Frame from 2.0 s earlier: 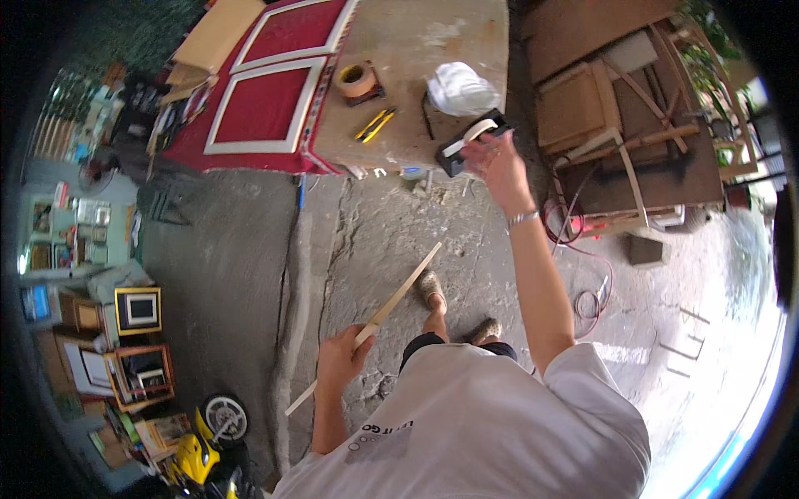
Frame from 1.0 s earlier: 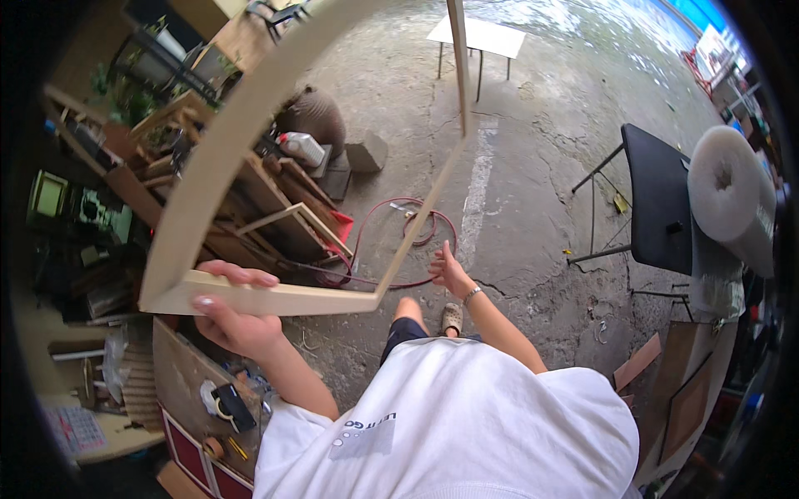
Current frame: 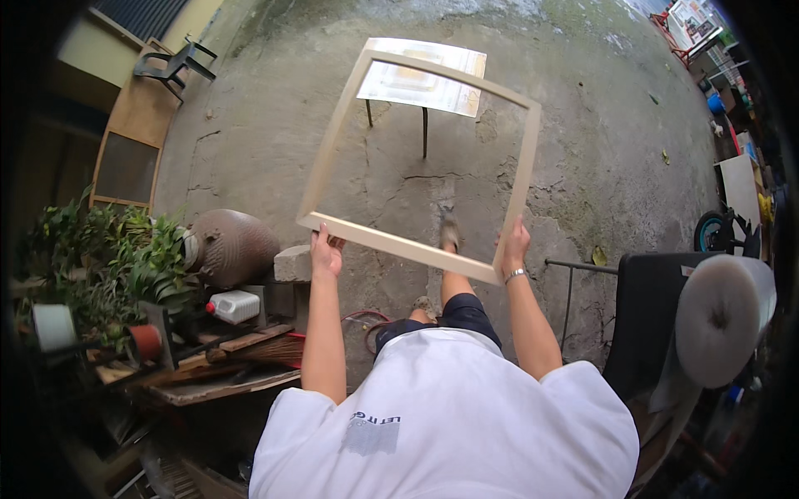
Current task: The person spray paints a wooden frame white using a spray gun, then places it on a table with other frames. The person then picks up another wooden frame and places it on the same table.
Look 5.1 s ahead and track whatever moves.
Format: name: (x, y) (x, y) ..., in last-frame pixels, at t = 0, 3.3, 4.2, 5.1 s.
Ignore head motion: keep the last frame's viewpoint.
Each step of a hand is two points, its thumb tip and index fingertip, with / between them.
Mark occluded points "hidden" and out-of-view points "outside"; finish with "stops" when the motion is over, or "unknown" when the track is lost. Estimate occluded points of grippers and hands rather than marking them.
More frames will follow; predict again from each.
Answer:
light wooden frame: (424, 160) hidden (418, 75) (418, 75)
metal spray gun with cup: hidden (142, 485) (150, 388) (235, 379)
red air hose: (368, 327) (368, 327) (368, 327) (256, 458)
left hand: (321, 223)/(324, 220) outside (158, 406)/(162, 408) (266, 434)/(256, 428)
right hand: (522, 215)/(506, 225) (101, 392)/(95, 384) (313, 399)/(315, 393) (243, 464)/(216, 426)

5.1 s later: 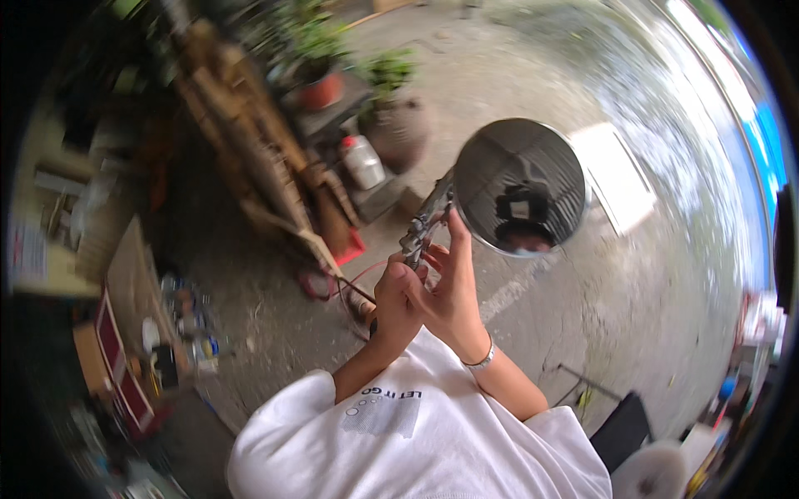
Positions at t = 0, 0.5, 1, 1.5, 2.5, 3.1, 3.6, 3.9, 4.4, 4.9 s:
metal spray gun with cup: (468, 202) (661, 276) (729, 277) (727, 238) (677, 219) (659, 241) (650, 242) (661, 229) (673, 212) (681, 200)
red air hose: (356, 284) (426, 290) (517, 329) (549, 342) (557, 351) (531, 377) (527, 388) (546, 371) (573, 344) (581, 337)
left hand: (422, 271)/(416, 256) (606, 326)/(609, 299) (578, 292)/(574, 290) (590, 262)/(584, 263) (605, 254)/(602, 256) (588, 260)/(585, 262) (587, 261)/(583, 263) (598, 256)/(595, 257) (618, 247)/(615, 248) (619, 244)/(616, 246)
right hand: (395, 273)/(449, 210) (645, 274)/(649, 276) (719, 264)/(712, 264) (718, 238)/(714, 241) (672, 227)/(672, 232) (655, 255)/(658, 258) (649, 259)/(651, 261) (658, 240)/(660, 246) (669, 217)/(669, 225) (676, 206)/(675, 215)

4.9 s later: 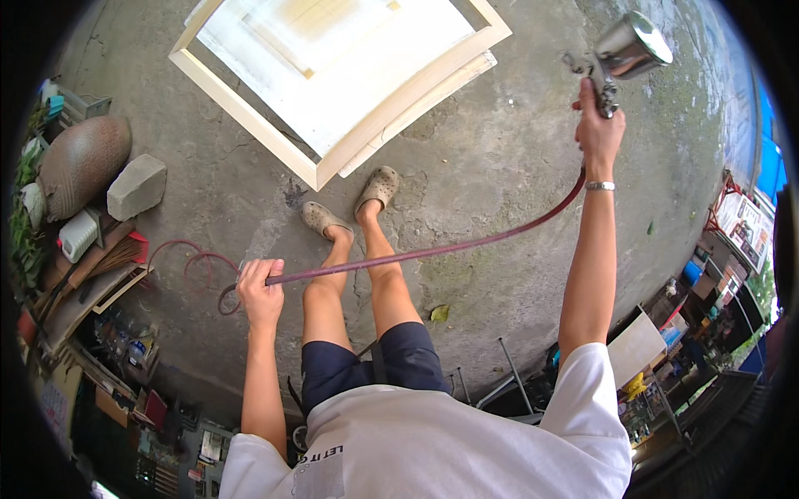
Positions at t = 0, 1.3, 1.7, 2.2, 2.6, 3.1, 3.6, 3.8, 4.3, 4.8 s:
metal spray gun with cup: (614, 65) (352, 268) (466, 168) (575, 92) (632, 64) (496, 145) (370, 200) (441, 99) outside (241, 10)
red air hose: (406, 256) (314, 365) (331, 326) (376, 272) (396, 236) (336, 318) (284, 345) (274, 314) (214, 219) (189, 254)
left hand: (281, 260)/(276, 265) (233, 306)/(228, 308) (237, 289)/(232, 292) (262, 268)/(256, 272) (274, 258)/(268, 263) (233, 277)/(229, 281) (201, 288)/(196, 291) (187, 290)/(172, 297) (116, 244)/(131, 259) (93, 247)/(109, 263)
right hand: (583, 83)/(579, 104) (360, 311)/(373, 306) (437, 213)/(450, 219) (543, 111)/(542, 124) (594, 68)/(586, 87) (464, 189)/(471, 188) (351, 262)/(363, 256) (393, 173)/(402, 172) outside (223, 58)/(237, 59)

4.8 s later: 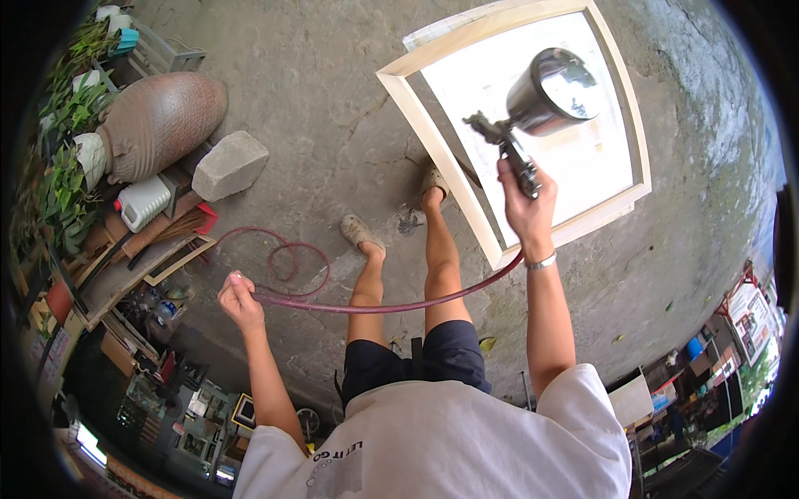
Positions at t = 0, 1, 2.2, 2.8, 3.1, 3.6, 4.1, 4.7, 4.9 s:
metal spray gun with cup: (529, 120) (642, 69) (504, 118) (551, 89) (618, 72) (699, 69) (579, 76) (403, 104) (483, 61)
red air hose: (381, 309) (450, 235) (363, 302) (361, 276) (409, 234) (458, 185) (380, 258) (298, 296) (320, 277)
left hand: (232, 273)/(248, 290) (274, 223)/(282, 245) (222, 245)/(238, 266) (226, 226)/(239, 246) (249, 204)/(260, 227) (272, 166)/(280, 196) (221, 165)/(234, 201) (187, 187)/(203, 217) (190, 184)/(206, 214)
right hand: (501, 164)/(509, 168) (614, 78)/(609, 95) (479, 165)/(487, 166) (520, 125)/(529, 135) (590, 86)/(589, 102) (666, 64)/(656, 81) (547, 109)/(554, 123) (393, 168)/(409, 165) (461, 111)/(473, 119)

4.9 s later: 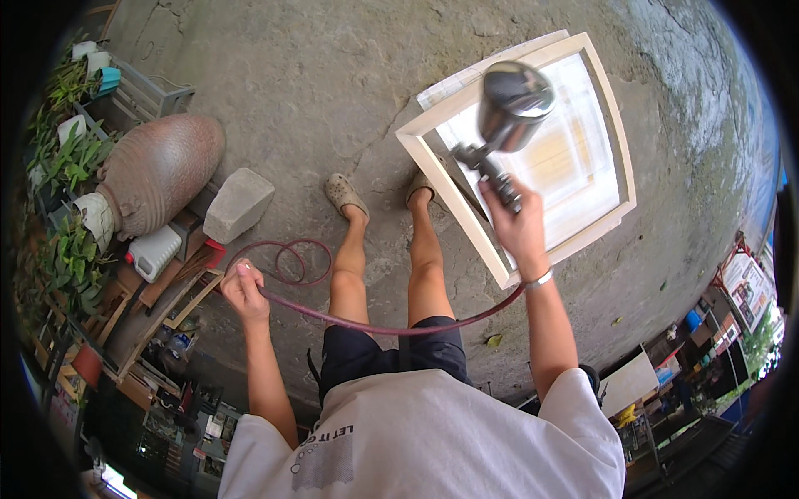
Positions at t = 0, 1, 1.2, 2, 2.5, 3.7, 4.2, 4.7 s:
metal spray gun with cup: (501, 135) (689, 91) (653, 84) (494, 171) (674, 130) (481, 387) (475, 349) (427, 286)
red air hose: (375, 329) (485, 222) (479, 251) (393, 333) (453, 218) (346, 269) (318, 242) (243, 185)
left hand: (239, 263)/(255, 284) (319, 223)/(322, 245) (313, 224)/(317, 248) (266, 246)/(274, 273) (280, 202)/(276, 227) (383, 125)/(341, 108) (368, 78)/(321, 73) outside/(268, 2)
right hand: (484, 186)/(492, 187) (661, 88)/(651, 103) (630, 95)/(623, 116) (495, 222)/(500, 219) (653, 125)/(641, 134) (469, 373)/(455, 362) (461, 334)/(443, 327) (395, 273)/(381, 272)

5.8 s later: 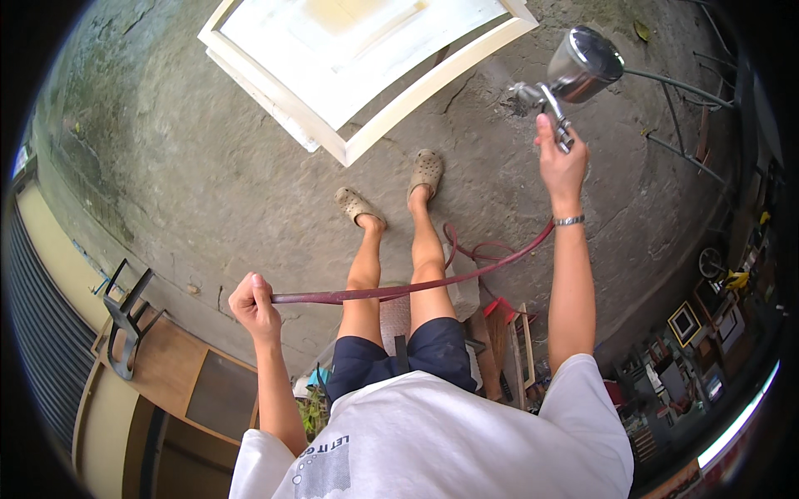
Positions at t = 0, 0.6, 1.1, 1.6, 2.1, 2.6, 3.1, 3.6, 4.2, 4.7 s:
metal spray gun with cup: (567, 87) (622, 42) (514, 95) (403, 176) (446, 161) (587, 70) (614, 40) (437, 148) (510, 120) (658, 56)
red air hose: (406, 288) (434, 256) (382, 318) (347, 353) (361, 345) (425, 272) (436, 265) (361, 346) (381, 324) (428, 240)
left hand: (255, 273)/(264, 298) (275, 263)/(283, 287) (237, 291)/(251, 312) (222, 302)/(239, 320) (234, 293)/(250, 314) (269, 273)/(278, 298) (274, 271)/(283, 294) (231, 296)/(247, 316) (246, 292)/(258, 314) (263, 265)/(266, 291)
right hand: (540, 117)/(541, 132) (595, 63)/(592, 82) (493, 140)/(502, 152) (394, 232)/(410, 231) (429, 214)/(441, 217) (562, 92)/(558, 107) (586, 61)/(584, 82) (423, 202)/(435, 204) (486, 162)/(493, 174) (627, 59)/(613, 69)

